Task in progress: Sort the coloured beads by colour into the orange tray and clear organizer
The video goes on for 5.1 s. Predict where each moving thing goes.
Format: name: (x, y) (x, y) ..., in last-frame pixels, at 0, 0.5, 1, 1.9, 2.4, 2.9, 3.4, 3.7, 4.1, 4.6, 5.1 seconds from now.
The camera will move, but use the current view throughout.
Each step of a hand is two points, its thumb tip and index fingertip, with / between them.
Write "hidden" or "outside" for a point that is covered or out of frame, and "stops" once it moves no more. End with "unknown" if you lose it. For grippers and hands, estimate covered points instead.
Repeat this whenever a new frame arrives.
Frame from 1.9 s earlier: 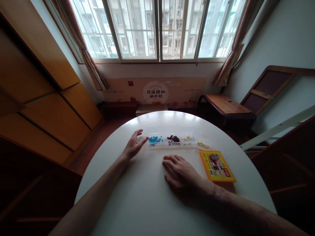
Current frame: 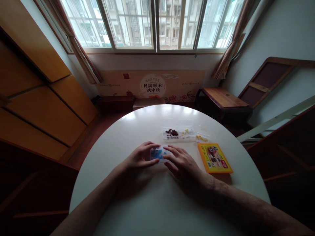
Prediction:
clear box of blue beads: (158, 155) (163, 155) (207, 149) (213, 154) (213, 154) (213, 154) (213, 154) (213, 154) (211, 148) (201, 129) (202, 128)
clear box of dark beads: (171, 134) (171, 134) (171, 134) (171, 134) (171, 133) (163, 135) (152, 138) (152, 138) (152, 138) (152, 139) (147, 150)
clear box of pale yellow beads: (186, 133) (186, 133) (186, 133) (186, 133) (186, 133) (177, 134) (168, 137) stops
small clear box of yellow beads: (202, 138) (202, 138) (202, 138) (202, 137) (202, 134) (191, 133) (181, 135) stops
orange box with printed lid: (215, 159) (215, 159) (215, 159) (215, 159) (215, 159) (215, 159) (215, 159) (215, 159) (211, 152) (200, 132) (202, 132)
left hand: (158, 161)/(162, 147) (159, 161)/(163, 145) (158, 160)/(162, 146) (168, 139)/(160, 120) (167, 138)/(164, 124) (158, 141)/(156, 126) (147, 145)/(144, 129) (147, 144)/(144, 128) (147, 144)/(144, 128) (147, 145)/(144, 130) (142, 156)/(142, 142)
right hand: (167, 163)/(162, 158) (169, 164)/(166, 153) (206, 155)/(209, 142) (207, 137)/(207, 135) (204, 129)/(204, 130) (192, 128)/(193, 129) (186, 129)/(186, 127) (207, 150)/(201, 136) (211, 164)/(207, 142) (201, 142)/(198, 123) (190, 150)/(187, 133)

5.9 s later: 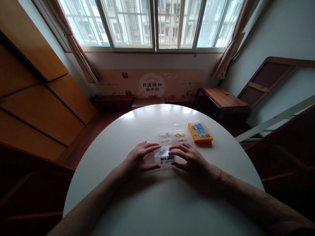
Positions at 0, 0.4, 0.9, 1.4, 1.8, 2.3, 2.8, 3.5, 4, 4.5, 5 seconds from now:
clear box of dark beads: (164, 155) (166, 155) (171, 158) (209, 154) (212, 151) stops
clear box of pale yellow beads: (165, 136) (165, 136) (165, 136) (165, 136) (165, 136) (165, 136) (164, 136) (161, 148) (158, 149) (162, 152) (202, 120)
left hand: (159, 166)/(162, 148) (160, 160)/(162, 149) (159, 160)/(163, 148) (159, 160)/(162, 150) (159, 161)/(162, 149) (159, 151)/(152, 131) (165, 143)/(160, 129) (158, 156)/(155, 141) (157, 156)/(156, 148) (157, 158)/(158, 148) (156, 155)/(157, 145)
right hand: (172, 164)/(168, 154) (173, 162)/(169, 160) (177, 169)/(173, 155) (209, 164)/(215, 154) (208, 162)/(217, 151) (188, 156)/(188, 148) (171, 154)/(169, 141) (171, 153)/(172, 135) (168, 158)/(162, 150) (168, 160)/(165, 152) (198, 128)/(204, 114)

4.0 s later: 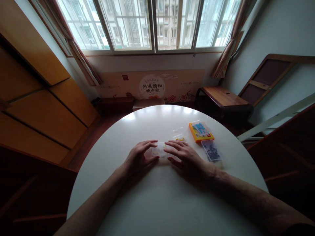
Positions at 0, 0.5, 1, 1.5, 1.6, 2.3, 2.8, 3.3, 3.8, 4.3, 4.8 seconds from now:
clear box of pale yellow beads: (159, 150) (163, 152) (202, 120) stops
small clear box of yellow beads: (181, 140) (181, 140) (181, 140) (181, 140) (181, 140) (181, 140) (178, 145) (179, 148) (167, 153) (166, 158) (168, 159)
left hand: (158, 157)/(157, 148) (159, 159)/(159, 149) (157, 155)/(158, 145) (157, 155)/(159, 147) (157, 155)/(159, 147) (158, 155)/(159, 147) (158, 156)/(160, 148) (158, 155)/(160, 147) (163, 158)/(162, 144) (162, 160)/(167, 154) (165, 165)/(169, 158)
right hand: (170, 158)/(163, 151) (170, 160)/(166, 152) (199, 128)/(204, 114) (200, 127)/(206, 119) (199, 127)/(206, 118) (189, 134)/(187, 121) (184, 147)/(176, 138) (184, 152)/(177, 143) (173, 161)/(169, 159) (173, 163)/(167, 154) (172, 165)/(166, 158)

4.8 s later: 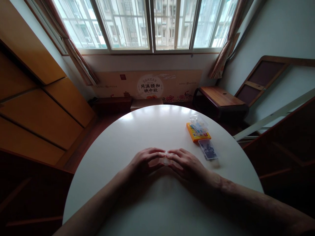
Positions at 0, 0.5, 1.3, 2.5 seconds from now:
small clear box of yellow beads: (165, 158) (198, 145) (208, 145) (204, 143)
left hand: (162, 165)/(167, 157) (162, 163)/(165, 152) (161, 163)/(165, 153) (160, 165)/(162, 150)
right hand: (170, 165)/(164, 157) (196, 150)/(202, 144) (207, 159)/(215, 139) (213, 153)/(220, 134)

